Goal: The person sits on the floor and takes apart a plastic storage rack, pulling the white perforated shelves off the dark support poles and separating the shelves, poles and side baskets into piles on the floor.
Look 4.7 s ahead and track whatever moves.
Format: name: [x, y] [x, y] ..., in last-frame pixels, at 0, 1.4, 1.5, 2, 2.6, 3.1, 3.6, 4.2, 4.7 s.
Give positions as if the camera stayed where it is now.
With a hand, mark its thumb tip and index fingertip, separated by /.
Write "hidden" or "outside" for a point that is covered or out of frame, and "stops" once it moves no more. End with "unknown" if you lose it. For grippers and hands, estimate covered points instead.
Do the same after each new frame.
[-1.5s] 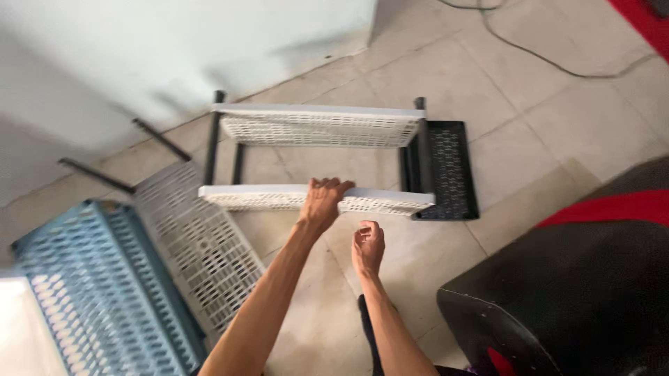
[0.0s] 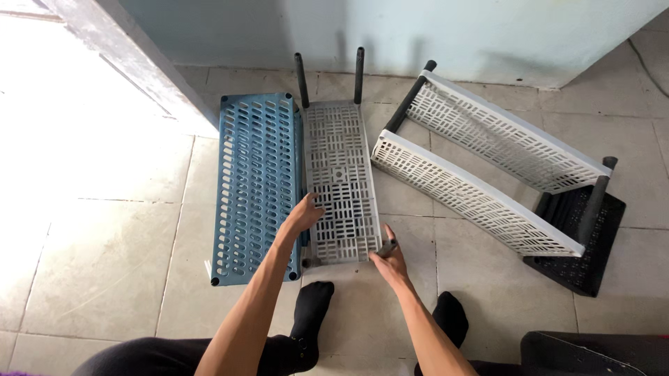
white perforated shelf: [340, 180] [343, 172] [345, 171] [341, 162] [343, 169] [359, 173] [379, 173] [385, 208] [388, 226]
dark support pole: [301, 80] [307, 50] [311, 44] [275, 28] [231, 36] [247, 72] [249, 79] [295, 99] [302, 124]
dark support pole: [359, 75] [359, 65] [360, 63] [331, 35] [302, 17] [303, 39] [303, 49] [330, 96] [335, 123]
dark support pole: hidden [362, 216] [373, 219] [401, 232] [476, 286] [514, 254] [541, 242] [561, 282] [556, 297]
dark support pole: [386, 249] [440, 202] [446, 201] [460, 190] [511, 206] [523, 183] [547, 172] [545, 219] [533, 244]
left hand: [322, 211]/[316, 196] [328, 204]/[323, 186] [332, 206]/[325, 188] [348, 213]/[334, 189] [319, 161]/[312, 140] [338, 173]/[325, 152] [348, 176]/[337, 154] [365, 209]/[363, 232] [344, 219]/[365, 208]
right hand: [370, 252]/[383, 222] [398, 226]/[405, 206] [403, 227]/[414, 210] [398, 224]/[392, 215] [437, 242]/[427, 230] [464, 252]/[453, 241] [401, 244]/[414, 215] [424, 246]/[412, 218] [423, 268]/[409, 239]

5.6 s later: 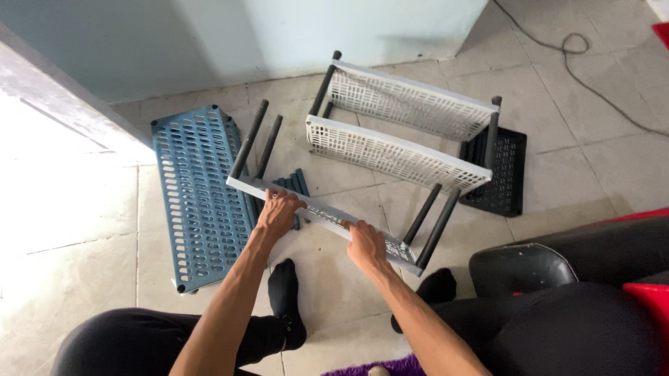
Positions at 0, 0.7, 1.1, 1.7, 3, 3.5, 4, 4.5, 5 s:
white perforated shelf: [324, 217] [334, 209] [341, 199] [338, 196] [338, 196] [345, 200] [358, 211] [362, 216] [364, 211]
two-tier white rack with dark poles: [406, 128] [406, 128] [406, 128] [406, 128] [401, 108] stops
dark support pole: [249, 139] [264, 132] [278, 120] [290, 114] [290, 114] [287, 119] [290, 139] [295, 143] [300, 138]
dark support pole: [269, 146] [278, 148] [286, 140] hidden [297, 139] [294, 141] [298, 156] [304, 159] [308, 155]
dark support pole: [438, 229] [443, 209] [444, 197] [453, 185] [453, 185] [454, 199] [476, 204] [482, 206] [483, 204]
dark support pole: [422, 214] [422, 212] [425, 204] hidden [432, 191] [431, 204] [449, 206] [456, 210] [459, 206]
left hand: [287, 212]/[304, 206] [307, 207]/[316, 190] [330, 184]/[334, 173] [357, 141]/[370, 123] [339, 136]/[347, 117] [313, 192]/[321, 177] [322, 199]/[334, 193] [327, 205]/[338, 193] [355, 199]/[351, 194]
right hand: [352, 240]/[343, 222] [345, 227]/[356, 212] [359, 193]/[368, 189] [406, 160]/[416, 138] [385, 150]/[395, 138] [360, 207]/[362, 195] [378, 220]/[377, 207] [383, 223]/[382, 211] [386, 202]/[390, 207]

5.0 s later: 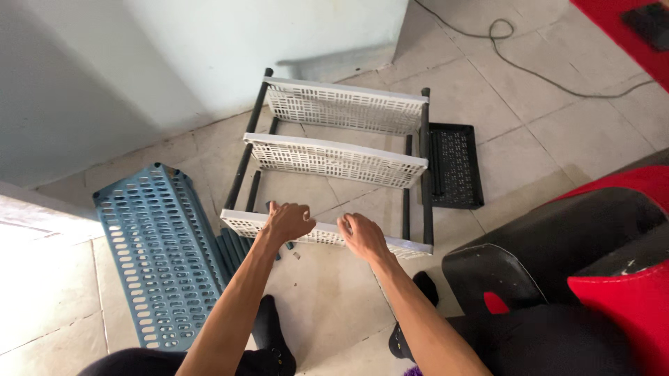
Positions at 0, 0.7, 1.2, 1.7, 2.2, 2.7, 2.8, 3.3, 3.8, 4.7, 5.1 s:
white perforated shelf: [324, 233] [313, 231] [307, 234] [306, 232] [306, 228] [308, 224] [309, 222] [314, 220] stops
dark support pole: [428, 207] [428, 199] [425, 200] [425, 195] stops
dark support pole: [406, 214] [410, 196] [410, 196] [410, 196] [410, 196] [410, 196] [410, 196] [410, 196] [410, 196] [406, 206] [403, 210]
left hand: [309, 225]/[306, 220] [353, 210]/[362, 205] [377, 203]/[385, 200] [387, 209]/[388, 202] [402, 214]/[393, 206] [395, 209]/[390, 201] [389, 205]/[388, 200] [383, 175]/[389, 170] [391, 170]/[398, 159] [382, 165]/[399, 155] [380, 167]/[398, 156]
right hand: [339, 222]/[346, 225] [403, 199]/[413, 188] [419, 206]/[425, 207] [417, 205]/[422, 204] [414, 203]/[421, 198] [414, 200]/[417, 197] [417, 198]/[418, 196] [434, 196]/[425, 194] [425, 200]/[420, 198] [402, 217]/[405, 212] [393, 215]/[399, 211]

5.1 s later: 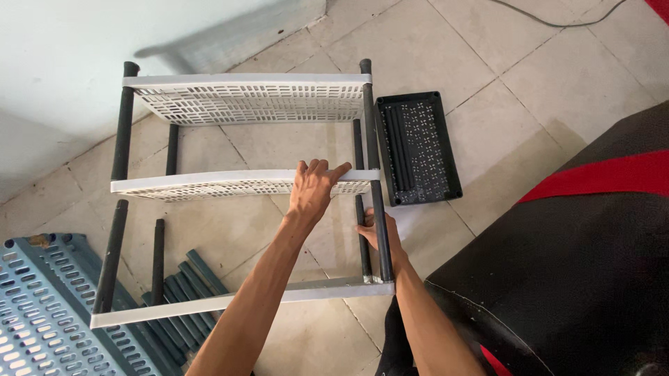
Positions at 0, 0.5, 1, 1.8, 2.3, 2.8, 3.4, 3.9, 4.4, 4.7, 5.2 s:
two-tier white rack with dark poles: [249, 143] [249, 143] [249, 142] [248, 142] [247, 143] [255, 137] [261, 135] [261, 135] [261, 135] [261, 135] [255, 133]
dark support pole: [111, 256] [111, 256] [111, 256] [111, 256] [111, 256] [111, 256] [111, 256] [111, 256] [102, 223] [124, 236] [122, 236]
dark support pole: [382, 230] [382, 230] [382, 230] [376, 223] [376, 224] [377, 217] stops
dark support pole: [363, 235] [364, 232] [361, 221] stops
left hand: [326, 181]/[347, 163] [325, 182]/[347, 166] [333, 182]/[347, 165] [347, 178]/[362, 165] [338, 182]/[359, 166] [316, 189]/[328, 162] [215, 222]/[214, 195] [154, 237]/[154, 210] [122, 227]/[107, 201] [140, 217]/[114, 206] [138, 220]/[133, 207]
right hand: [356, 226]/[362, 219] [359, 220]/[363, 219] [382, 201]/[377, 203] [371, 202]/[365, 203] [376, 193]/[364, 199] [365, 215]/[379, 201] [279, 235]/[283, 207] [225, 246]/[216, 218] [198, 220]/[182, 193] [171, 202]/[148, 175] [173, 180]/[145, 167]

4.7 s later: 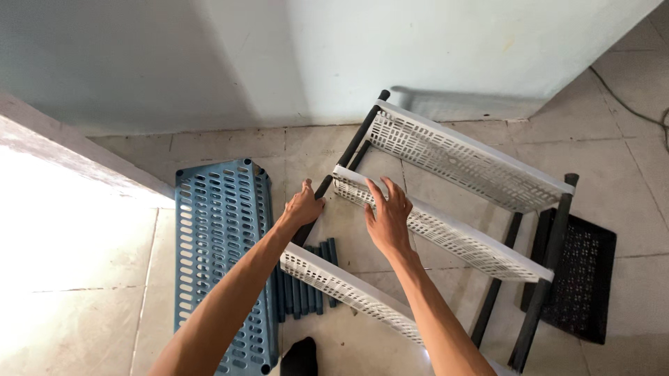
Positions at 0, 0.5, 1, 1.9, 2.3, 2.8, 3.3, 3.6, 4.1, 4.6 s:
dark support pole: [310, 209] [314, 209] [316, 207] [316, 211] [319, 208] [325, 204] [322, 201] [322, 204] stops
left hand: [323, 200]/[308, 182] [324, 203]/[322, 191] [326, 200]/[324, 187] [325, 196]/[324, 188] [328, 193]/[333, 185] [333, 188]/[337, 180] [332, 183]/[338, 178] [333, 180]/[335, 178] [335, 190]/[331, 179] [334, 198]/[326, 175]
right hand: [366, 207]/[370, 180] [370, 190]/[360, 172] [373, 187]/[361, 172] [367, 190]/[357, 176] [371, 188]/[361, 172] [374, 184]/[368, 168] [377, 185]/[374, 168] [376, 189]/[373, 169] [376, 206]/[379, 181] [394, 247]/[395, 224]

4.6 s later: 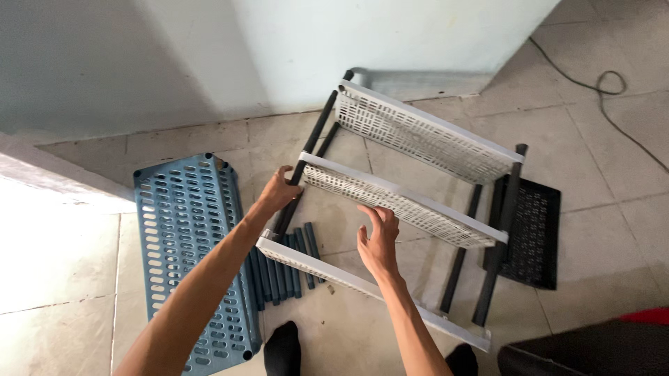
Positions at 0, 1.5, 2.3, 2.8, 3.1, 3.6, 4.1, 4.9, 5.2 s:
white perforated shelf: [366, 287] [351, 301] [353, 320] [343, 310] [342, 269] [305, 244] [197, 254] [188, 260] [181, 270]
left hand: [301, 189]/[291, 166] [322, 281]/[337, 271] [314, 290]/[333, 274] [332, 274]/[342, 238] [314, 261]/[304, 226] [257, 245]/[258, 234] [160, 262]/[164, 251] [178, 288]/[141, 266] [220, 263]/[201, 238]
right hand: [362, 228]/[360, 207] [368, 314]/[368, 292] [367, 313]/[366, 296] [374, 291]/[370, 274] [377, 264]/[370, 259] [345, 247]/[340, 237] [248, 276]/[254, 248] [240, 278]/[251, 254] [278, 274]/[276, 264]

